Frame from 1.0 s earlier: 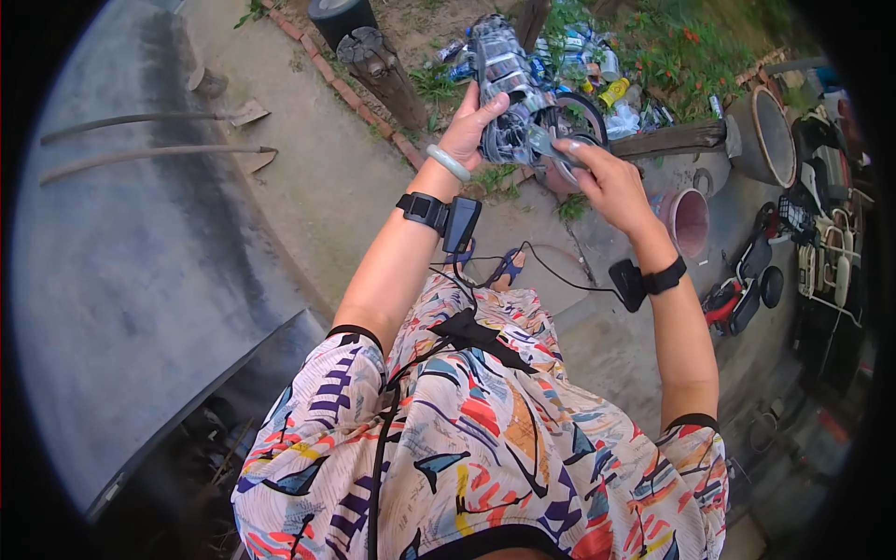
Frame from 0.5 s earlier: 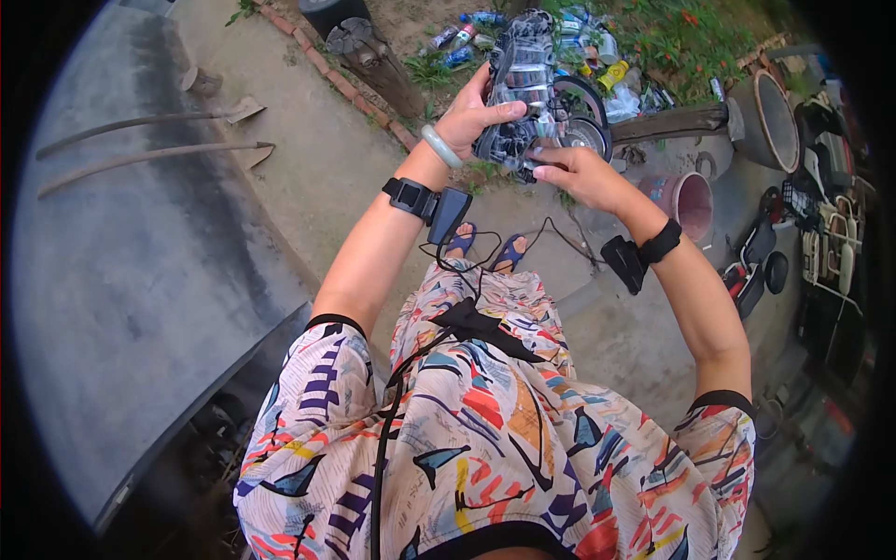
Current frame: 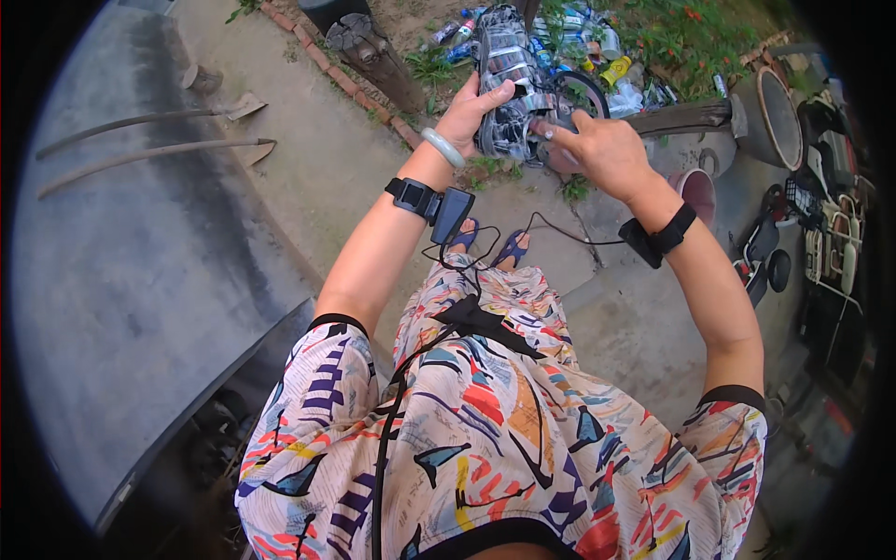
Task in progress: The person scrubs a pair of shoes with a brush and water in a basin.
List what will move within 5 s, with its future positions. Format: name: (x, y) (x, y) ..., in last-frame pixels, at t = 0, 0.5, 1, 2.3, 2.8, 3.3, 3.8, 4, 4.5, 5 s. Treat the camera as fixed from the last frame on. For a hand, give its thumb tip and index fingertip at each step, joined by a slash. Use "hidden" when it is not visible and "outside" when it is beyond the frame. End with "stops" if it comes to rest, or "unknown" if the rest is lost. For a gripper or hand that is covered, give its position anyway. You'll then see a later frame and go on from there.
gray soapy sneaker: (508, 81) (512, 74) (506, 74) (489, 82) (519, 112) (526, 127) (542, 66) (535, 50) (529, 42) (522, 63)
gray scrub brush: (546, 129) (546, 132) (532, 136) (530, 113) (533, 48) (520, 63) (478, 78) (498, 85) (506, 62) (482, 92)
left hand: (516, 82)/(514, 64) (517, 101)/(500, 50) (513, 86)/(504, 56) (492, 73)/(496, 66) (489, 79)/(530, 89) (500, 85)/(511, 90) (480, 78)/(533, 85) (440, 74)/(513, 64) (469, 58)/(513, 50) (460, 72)/(502, 64)
right hand: (564, 150)/(540, 126) (543, 145)/(529, 133) (543, 154)/(527, 132) (550, 145)/(533, 115) (535, 96)/(560, 72) (547, 101)/(553, 89) (513, 106)/(526, 99) (520, 114)/(530, 73) (533, 108)/(520, 73) (522, 122)/(497, 88)

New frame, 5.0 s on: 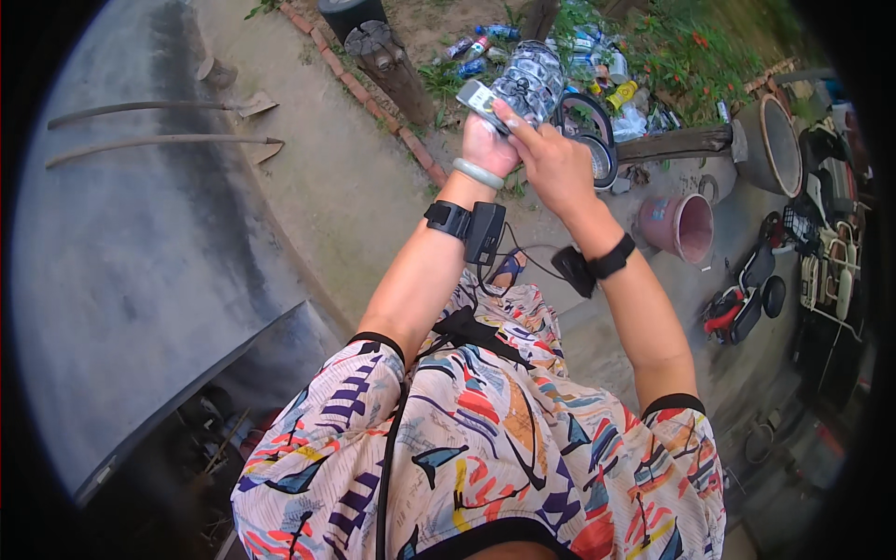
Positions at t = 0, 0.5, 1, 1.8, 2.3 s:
gray soapy sneaker: (529, 81) (521, 79) (538, 94) (491, 108) (488, 84)
gray scrub brush: (489, 108) (530, 94) (563, 50) (469, 124) (511, 108)
left hand: (468, 87)/(509, 82) (474, 82)/(520, 72) (504, 88)/(535, 82) (510, 143)/(514, 134) (462, 89)/(483, 80)
right hand: (526, 139)/(504, 105) (554, 125)/(538, 89) (566, 93)/(558, 58) (511, 136)/(492, 114) (533, 132)/(531, 100)

